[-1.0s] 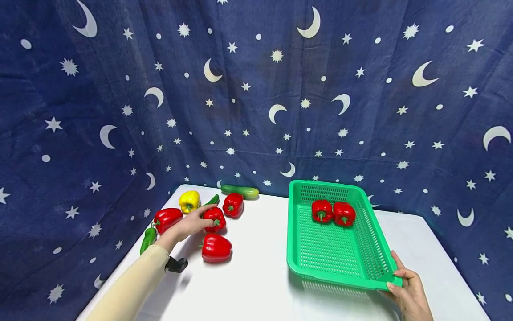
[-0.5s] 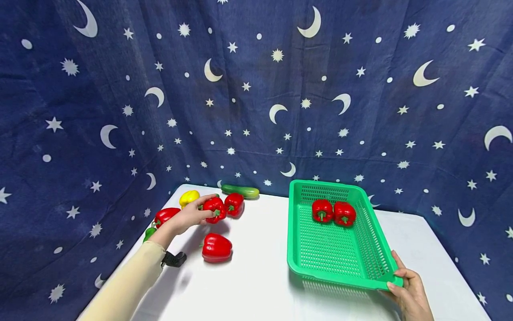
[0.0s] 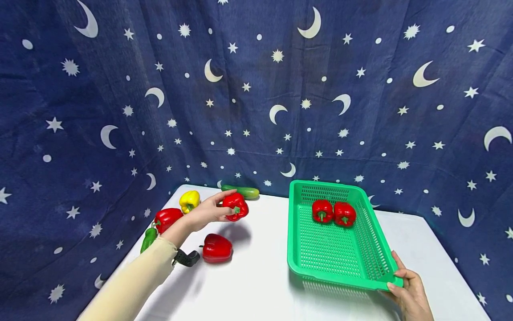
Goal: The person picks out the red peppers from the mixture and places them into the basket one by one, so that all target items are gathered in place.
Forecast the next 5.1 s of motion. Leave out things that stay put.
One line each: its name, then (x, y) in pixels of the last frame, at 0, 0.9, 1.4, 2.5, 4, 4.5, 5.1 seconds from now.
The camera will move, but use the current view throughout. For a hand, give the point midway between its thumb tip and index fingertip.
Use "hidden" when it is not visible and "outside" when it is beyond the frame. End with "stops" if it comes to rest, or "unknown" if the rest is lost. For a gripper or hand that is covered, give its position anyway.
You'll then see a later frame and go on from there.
red bell pepper: (235, 207) (283, 214) (307, 215) (344, 225) (355, 236) (351, 238) (351, 241)
left hand: (236, 202) (287, 209) (310, 209) (349, 222) (362, 234) (358, 236) (358, 239)

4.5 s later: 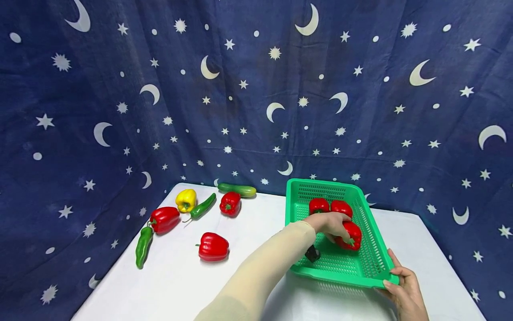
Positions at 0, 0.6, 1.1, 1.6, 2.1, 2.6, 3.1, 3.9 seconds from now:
left hand: (355, 234) (355, 237) (354, 235) (352, 232) (351, 222) (356, 207) (338, 199) (282, 204)

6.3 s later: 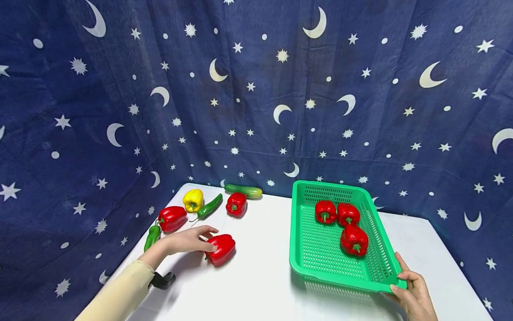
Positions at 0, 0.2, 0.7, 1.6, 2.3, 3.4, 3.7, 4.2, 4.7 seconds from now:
red bell pepper: (221, 250) (223, 249) (220, 250) (220, 251) (221, 251) (233, 229) (247, 221) (279, 216) (299, 216)
left hand: (218, 242) (219, 238) (221, 244) (222, 247) (222, 250) (234, 226) (248, 218) (281, 213) (303, 213)

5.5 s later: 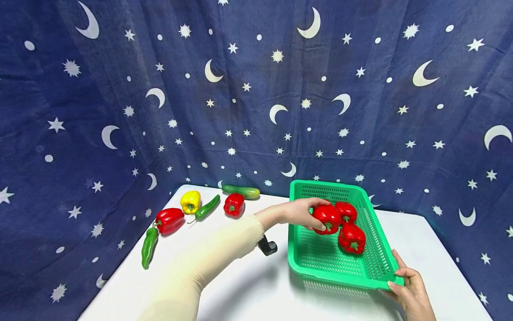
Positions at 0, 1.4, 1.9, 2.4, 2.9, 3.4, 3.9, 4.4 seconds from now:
red bell pepper: (326, 219) (326, 235) stops
left hand: (331, 219) (330, 235) (333, 231) (334, 232) (332, 232) (334, 225) (326, 204) (312, 196)

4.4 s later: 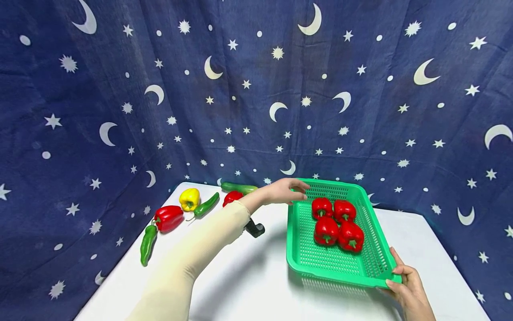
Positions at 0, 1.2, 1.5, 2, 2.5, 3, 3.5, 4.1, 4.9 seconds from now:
red bell pepper: (232, 199) (232, 199) (232, 199) (232, 199) (233, 204) (237, 214) stops
left hand: (311, 195) (254, 190) (239, 191) (236, 193) (238, 197) (239, 207) (241, 207) (239, 210) (239, 211)

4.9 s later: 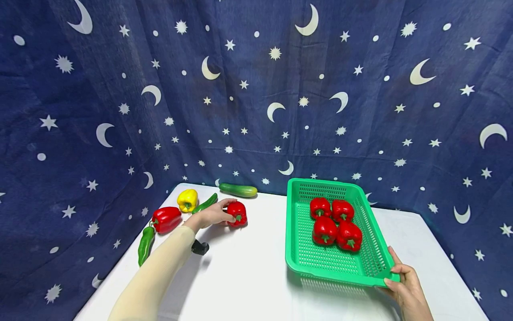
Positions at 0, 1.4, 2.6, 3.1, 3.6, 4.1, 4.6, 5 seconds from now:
red bell pepper: (236, 214) (236, 213) (249, 196) (273, 202) (298, 214) (319, 220) (338, 230) (345, 235)
left hand: (238, 212) (238, 211) (249, 194) (275, 200) (300, 210) (323, 219) (342, 228) (349, 232)

